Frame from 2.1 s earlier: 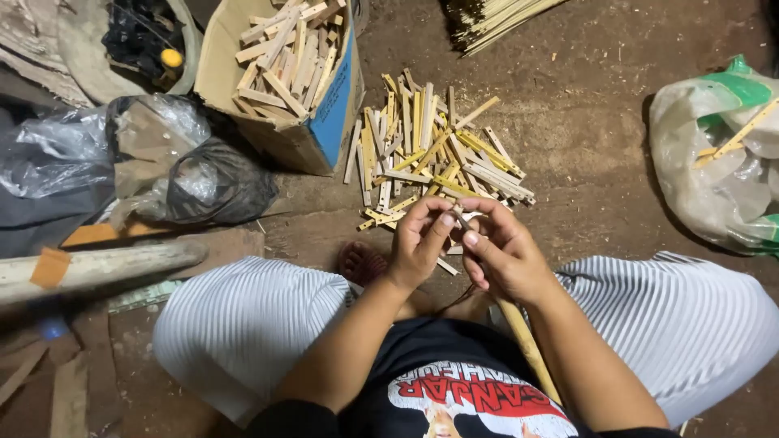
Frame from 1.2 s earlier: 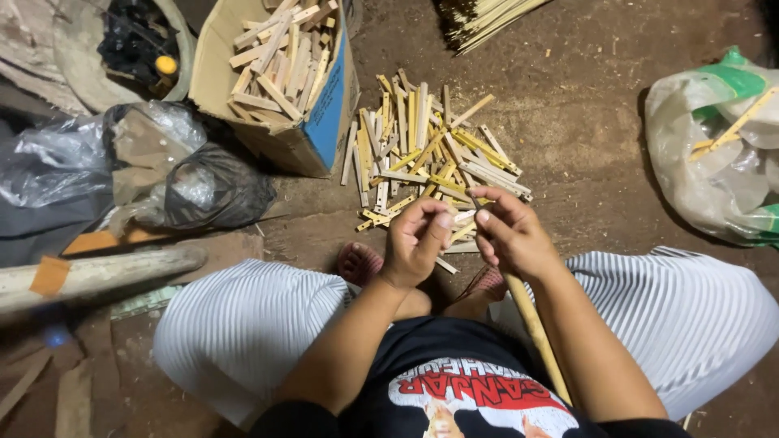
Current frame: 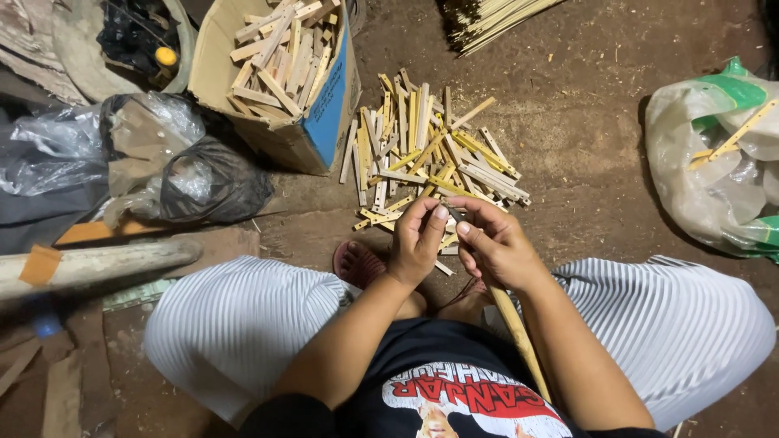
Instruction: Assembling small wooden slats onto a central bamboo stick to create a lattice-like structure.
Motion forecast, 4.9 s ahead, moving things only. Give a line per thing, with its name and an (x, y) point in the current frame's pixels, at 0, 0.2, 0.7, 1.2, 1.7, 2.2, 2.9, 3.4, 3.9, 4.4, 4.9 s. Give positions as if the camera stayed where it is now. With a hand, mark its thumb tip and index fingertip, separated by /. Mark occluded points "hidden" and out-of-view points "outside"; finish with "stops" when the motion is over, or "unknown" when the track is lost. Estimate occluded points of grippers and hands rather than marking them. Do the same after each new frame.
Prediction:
knife with long wooden handle: (504, 302) (534, 285) (527, 285) (706, 234) (687, 250) (579, 270) (512, 318) (511, 321) (508, 318) (517, 311) (507, 313)
pale wooden slat with holes: (438, 221) (438, 220) (477, 183) (689, 128) (739, 144) (720, 161) stops
pale wooden slat with holes: hidden hidden hidden hidden hidden (502, 175) (442, 230) (438, 232) (436, 227) (443, 216) (443, 222)
left hand: (438, 210)/(446, 215) (440, 213)/(452, 224) (480, 196)/(477, 178) (592, 171)/(587, 153) (503, 195)/(503, 195) (528, 180)/(521, 182) (444, 233)/(444, 214) (452, 235)/(453, 218) (448, 229)/(448, 211) (442, 214)/(453, 202) (444, 221)/(442, 215)
right hand: (461, 226)/(450, 200) (508, 187)/(503, 164) (490, 189)/(487, 174) (763, 111)/(767, 115) (705, 130)/(707, 132) (539, 142)/(535, 122) (465, 242)/(460, 212) (463, 241)/(456, 214) (460, 243)/(453, 210) (476, 228)/(467, 194) (462, 238)/(453, 207)

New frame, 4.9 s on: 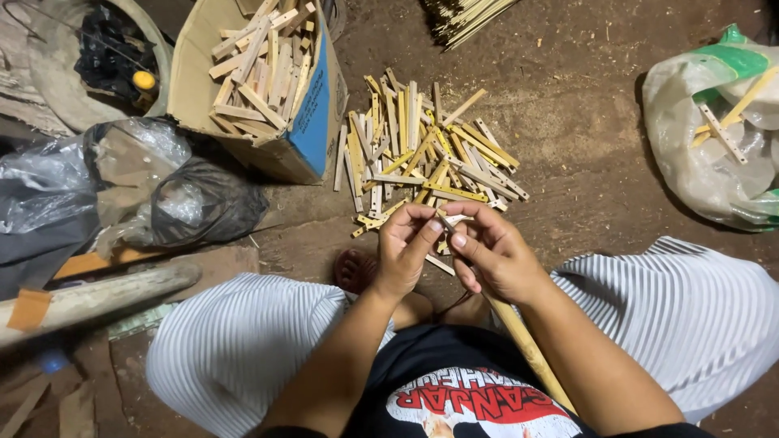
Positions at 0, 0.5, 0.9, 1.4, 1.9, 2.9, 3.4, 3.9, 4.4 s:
knife with long wooden handle: (508, 315) (510, 316) (510, 318) (508, 320) (508, 318) (508, 311) (513, 309) (517, 308) (528, 317)
left hand: (437, 223)/(435, 216) (433, 225)/(430, 221) (423, 214)/(433, 205) (433, 223)/(432, 218) (433, 226)/(430, 221) (436, 209)/(442, 208) (433, 211)/(441, 214) (437, 215)/(445, 212) (402, 191)/(400, 176)
right hand: (455, 240)/(444, 208) (459, 235)/(444, 213) (455, 237)/(447, 203) (453, 241)/(441, 210) (456, 243)/(443, 210) (454, 230)/(446, 198) (461, 226)/(446, 203) (468, 219)/(458, 195) (481, 216)/(470, 202)

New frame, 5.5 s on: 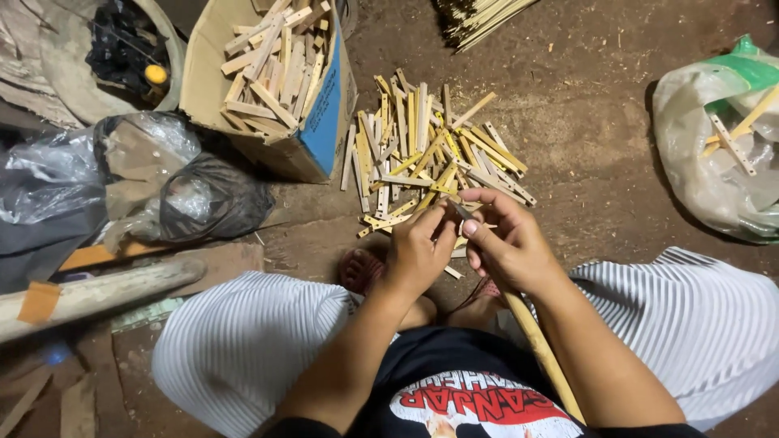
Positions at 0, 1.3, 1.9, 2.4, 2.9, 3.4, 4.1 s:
left hand: (452, 221)/(453, 215) (438, 206)/(456, 211) (448, 214)/(450, 212) (444, 215)/(446, 211) (448, 209)/(448, 207) (465, 221)/(462, 219) (449, 214)/(446, 215)
right hand: (467, 225)/(463, 194) (479, 220)/(470, 190) (465, 233)/(454, 202) (477, 217)/(465, 194) (465, 230)/(456, 201) (482, 209)/(472, 190) (467, 231)/(456, 202)

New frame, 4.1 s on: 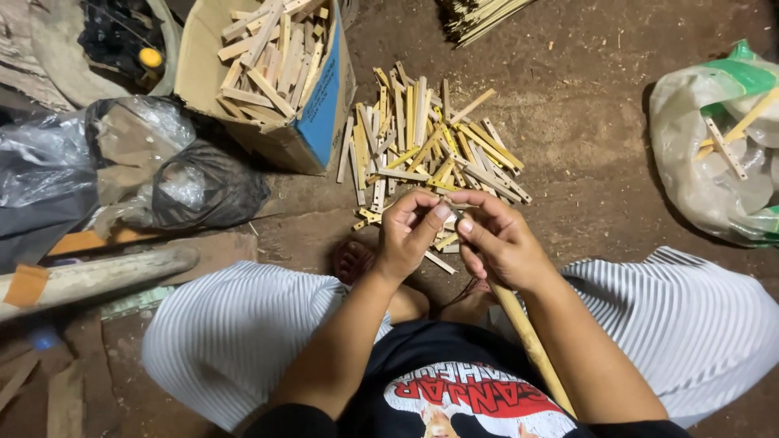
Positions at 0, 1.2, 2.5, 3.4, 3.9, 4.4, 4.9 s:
knife with long wooden handle: (512, 308) (510, 313) (514, 306) (517, 304) (580, 304) (687, 293) (688, 280)
pale wooden slat with holes: (444, 214) (441, 218) (430, 246) (443, 217) (434, 228) (714, 172) (745, 153)
left hand: (446, 207)/(443, 208) (441, 213)/(439, 209) (442, 199)/(456, 211) (436, 204)/(449, 195) (426, 205)/(414, 172) (680, 159)/(667, 141) (504, 181)/(513, 172)
right hand: (463, 224)/(452, 195) (461, 233)/(449, 200) (465, 225)/(458, 194) (467, 220)/(458, 193) (561, 190)/(559, 164) (718, 194)/(726, 164) (710, 184)/(706, 162)

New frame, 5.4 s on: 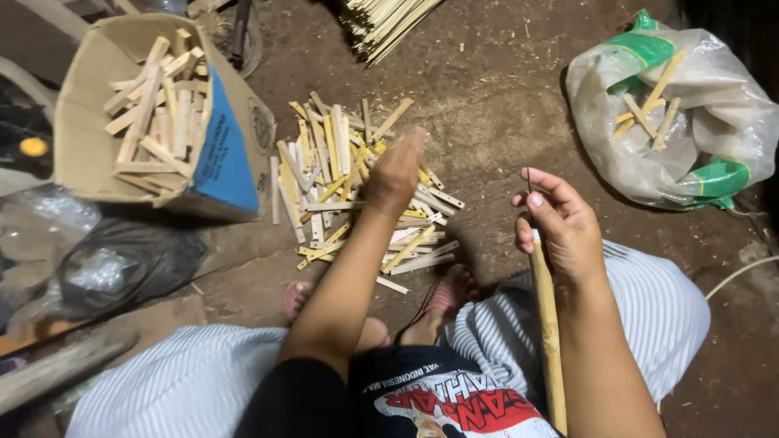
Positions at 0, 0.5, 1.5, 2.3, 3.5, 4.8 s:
knife with long wooden handle: (547, 304) (468, 329) (404, 331) (432, 310) (412, 338) (411, 342)
yellowish wooden slat: hidden (342, 184) (307, 244) (327, 243) (331, 270) (331, 248)
left hand: (419, 152)/(423, 135) (358, 212)/(346, 197) (319, 250)/(309, 225) (336, 245)/(330, 223) (329, 234)/(333, 235) (333, 247)/(328, 241)
right hand: (531, 197)/(526, 173) (414, 230)/(410, 205) (333, 244)/(319, 220) (379, 223)/(368, 202) (348, 253)/(334, 226) (348, 264)/(336, 235)

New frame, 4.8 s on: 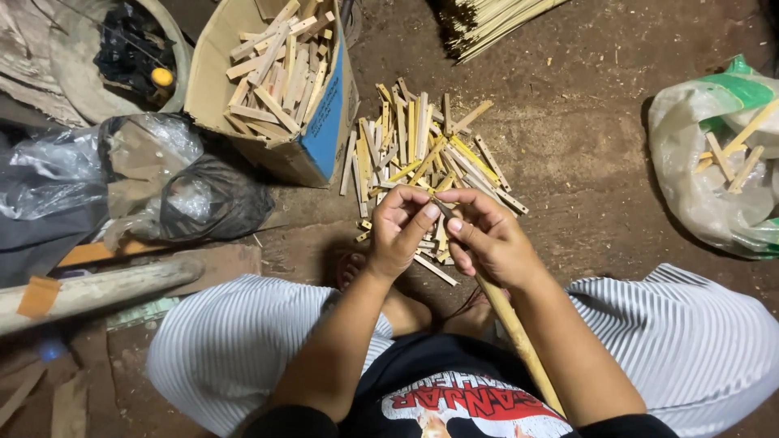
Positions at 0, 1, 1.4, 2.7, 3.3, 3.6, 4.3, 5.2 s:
knife with long wooden handle: (503, 308) (495, 307) (495, 308) (500, 303) (497, 311) (511, 312) (513, 309) (525, 311)
yellowish wooden slat: (430, 209) (426, 209) (427, 213) (431, 210) (431, 216) (434, 220) (421, 219) (427, 258)
left hand: (434, 209)/(426, 203) (423, 201)/(434, 211) (425, 206)/(437, 210) (425, 202)/(440, 201) (432, 210)/(439, 214) (434, 219)/(441, 223) (423, 221)/(432, 229) (444, 244)/(451, 221)
right hand: (452, 224)/(443, 195) (446, 227)/(440, 195) (443, 228)/(435, 196) (453, 219)/(448, 190) (448, 232)/(440, 201) (464, 222)/(453, 200) (468, 216)/(457, 195) (465, 214)/(473, 178)

